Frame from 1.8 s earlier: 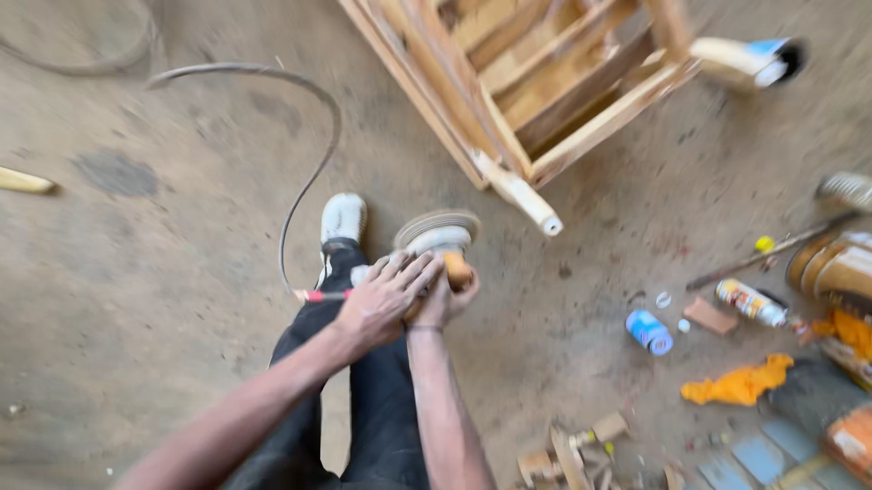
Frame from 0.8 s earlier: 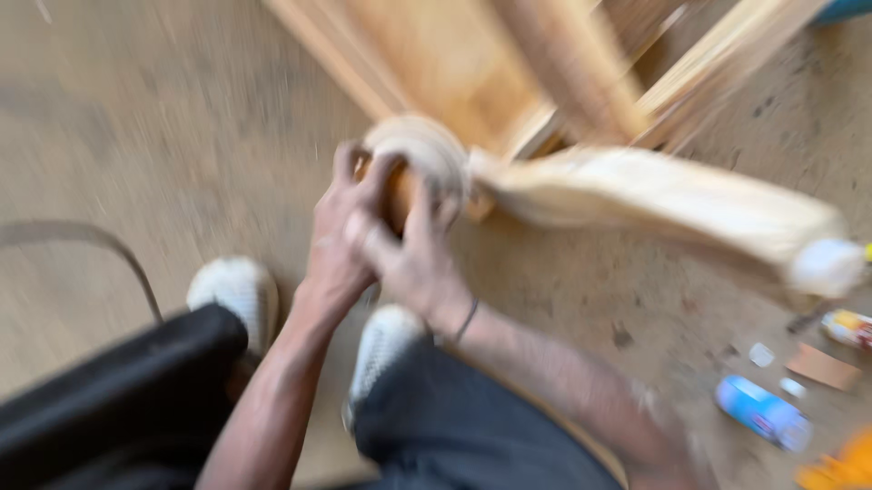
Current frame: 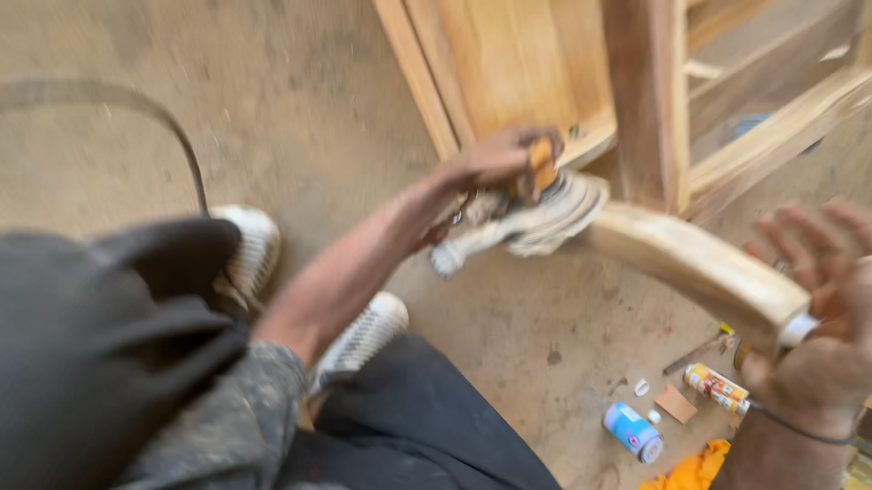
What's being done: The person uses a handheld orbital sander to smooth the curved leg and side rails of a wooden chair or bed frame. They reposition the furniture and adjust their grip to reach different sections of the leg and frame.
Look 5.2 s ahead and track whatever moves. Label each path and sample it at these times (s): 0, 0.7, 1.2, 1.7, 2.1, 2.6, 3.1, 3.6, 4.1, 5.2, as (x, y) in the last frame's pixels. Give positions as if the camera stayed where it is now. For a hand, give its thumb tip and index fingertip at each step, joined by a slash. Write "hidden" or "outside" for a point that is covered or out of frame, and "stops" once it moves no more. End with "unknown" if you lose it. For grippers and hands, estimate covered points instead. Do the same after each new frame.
orange and grey pneumatic orbital sander: (542, 204) (552, 207) (558, 199) (565, 197) (562, 200) (570, 197) (548, 191) (552, 193) (543, 194) (547, 180)
left hand: (537, 183)/(554, 153) (533, 196)/(568, 167) (548, 189)/(577, 164) (544, 192)/(578, 164) (545, 192)/(578, 163) (552, 191)/(592, 157) (539, 175)/(574, 142) (526, 185)/(561, 155) (551, 172)/(579, 148) (533, 169)/(577, 128)
right hand: (861, 268)/(834, 210) (830, 295)/(829, 252) (828, 301)/(822, 258) (832, 299)/(827, 258) (829, 302)/(821, 263) (842, 297)/(834, 259) (838, 295)/(825, 265) (824, 302)/(808, 270) (842, 289)/(826, 257) unknown

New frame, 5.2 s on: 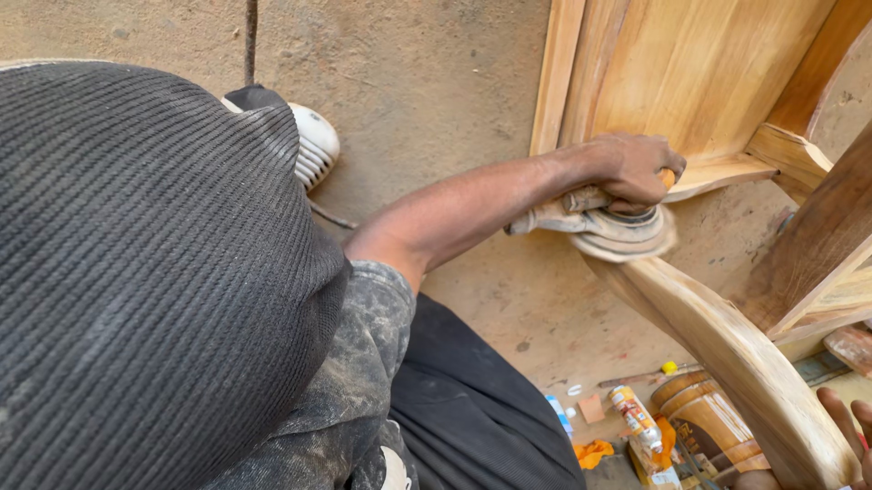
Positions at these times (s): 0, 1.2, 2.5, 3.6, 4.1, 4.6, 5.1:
orange and grey pneumatic orbital sander: (620, 218) (611, 225) (615, 232) (645, 265) (629, 252) (603, 229) (602, 222)
left hand: (617, 206)/(673, 180) (607, 210)/(659, 190) (603, 216)/(657, 196) (637, 254)/(693, 231) (623, 235)/(677, 206) (611, 209)/(649, 190) (610, 202)/(650, 183)

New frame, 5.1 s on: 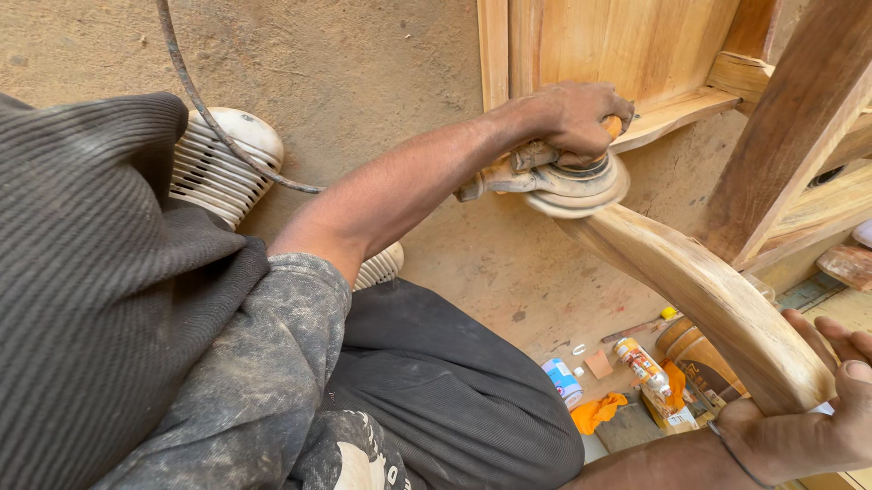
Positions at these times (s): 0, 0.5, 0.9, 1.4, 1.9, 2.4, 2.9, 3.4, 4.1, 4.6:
orange and grey pneumatic orbital sander: (575, 174) (573, 189) (553, 200) (541, 190) (568, 180) (601, 164) (558, 190) (536, 238) (610, 181) (600, 214)
left hand: (579, 151)/(618, 126) (577, 167)/(604, 146) (537, 214)/(553, 173) (529, 209)/(532, 165) (556, 179)/(577, 143) (584, 167)/(617, 126) (540, 204)/(554, 165) (526, 252)/(530, 214) (601, 167)/(644, 123) (572, 218)/(593, 180)
right hand: (841, 378)/(850, 344) (832, 365)/(840, 335) (824, 354)/(831, 331) (813, 359)/(818, 331) (808, 368)/(795, 338) (816, 370)/(808, 331) (818, 366)/(813, 324) (824, 366)/(815, 330) (811, 358)/(801, 318) (801, 361)/(791, 324)

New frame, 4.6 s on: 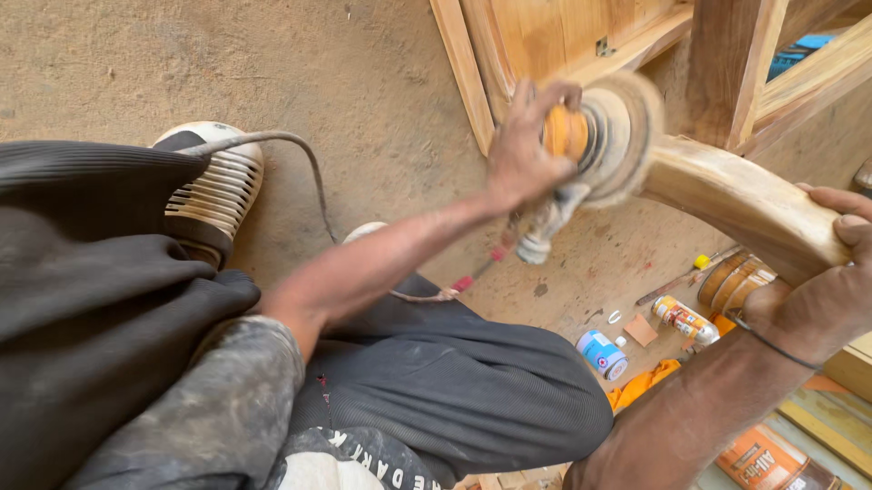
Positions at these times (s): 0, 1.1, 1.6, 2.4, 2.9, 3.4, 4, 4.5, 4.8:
orange and grey pneumatic orbital sander: (590, 143) (608, 136) (617, 148) (529, 124) (581, 104) (575, 158) (595, 156) (536, 132) (560, 144)
left hand: (563, 155)/(574, 110) (609, 113)/(626, 83) (596, 147)/(606, 101) (519, 144)/(509, 101) (570, 90)/(602, 45) (545, 153)/(586, 108) (570, 139)/(631, 89) (519, 110)/(567, 75) (533, 113)/(599, 77)
right hand: (841, 238)/(820, 203) (849, 234)/(830, 197) (857, 224)/(834, 184) (860, 233)/(843, 190) (854, 238)/(836, 197) (854, 248)/(817, 191) (787, 232)/(748, 191) (759, 224)/(711, 185) (754, 217)/(702, 186)

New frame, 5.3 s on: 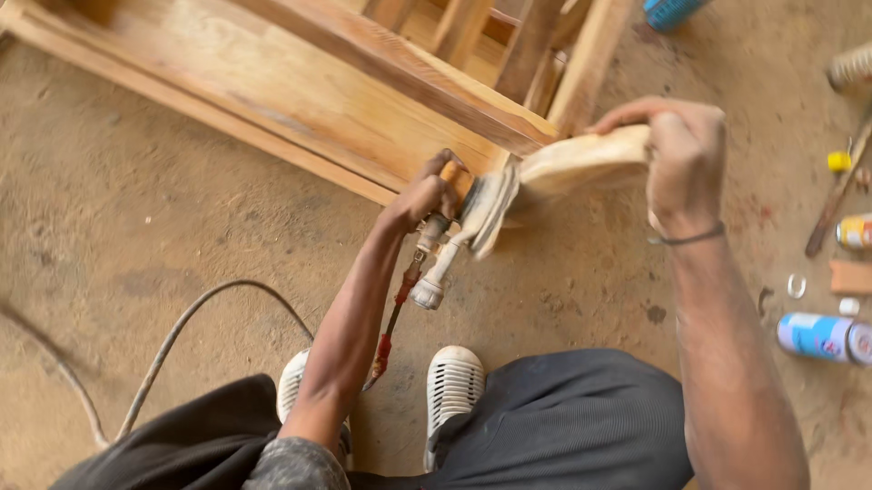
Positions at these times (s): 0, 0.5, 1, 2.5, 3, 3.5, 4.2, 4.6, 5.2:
orange and grey pneumatic orbital sander: (470, 207) (480, 204) (489, 200) (512, 210) (551, 198) (540, 201) (579, 151) (584, 124) (579, 129)
left hand: (446, 202)/(462, 169) (451, 205)/(466, 162) (452, 207)/(464, 158) (509, 225)/(476, 202) (530, 220)/(503, 179) (520, 211)/(504, 163) (543, 152)/(555, 49) (552, 104)/(574, 19) (548, 112)/(571, 39)
right hand: (657, 117)/(604, 124) (659, 130)/(607, 133) (647, 122)/(592, 128) (704, 89)/(618, 96) (708, 85)/(622, 95) (714, 81)/(625, 90) (765, 91)/(682, 27) (767, 119)/(714, 26) (743, 120)/(731, 37)

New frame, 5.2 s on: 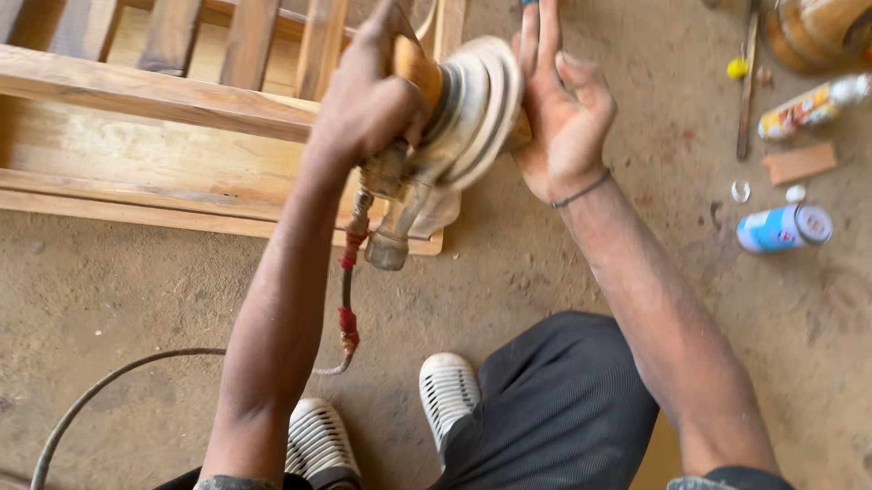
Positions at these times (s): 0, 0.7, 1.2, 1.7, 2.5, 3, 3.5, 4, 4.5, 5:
orange and grey pneumatic orbital sander: (447, 113) (461, 105) (462, 103) (445, 152) (446, 135) (480, 83) (477, 90) (426, 177) (432, 174) (442, 163)
left hand: (411, 107)/(410, 39) (422, 108)/(410, 39) (425, 100)/(408, 18) (436, 176)/(396, 132) (463, 171)/(425, 132) (442, 59)/outside (443, 82)/outside (394, 185)/(394, 126) (405, 198)/(396, 142) (454, 195)/(418, 167)
right hand: (567, 61)/outside (554, 61)/(504, 11) (557, 59)/(504, 2) (567, 46)/outside (583, 15)/outside outside outside outside outside outside

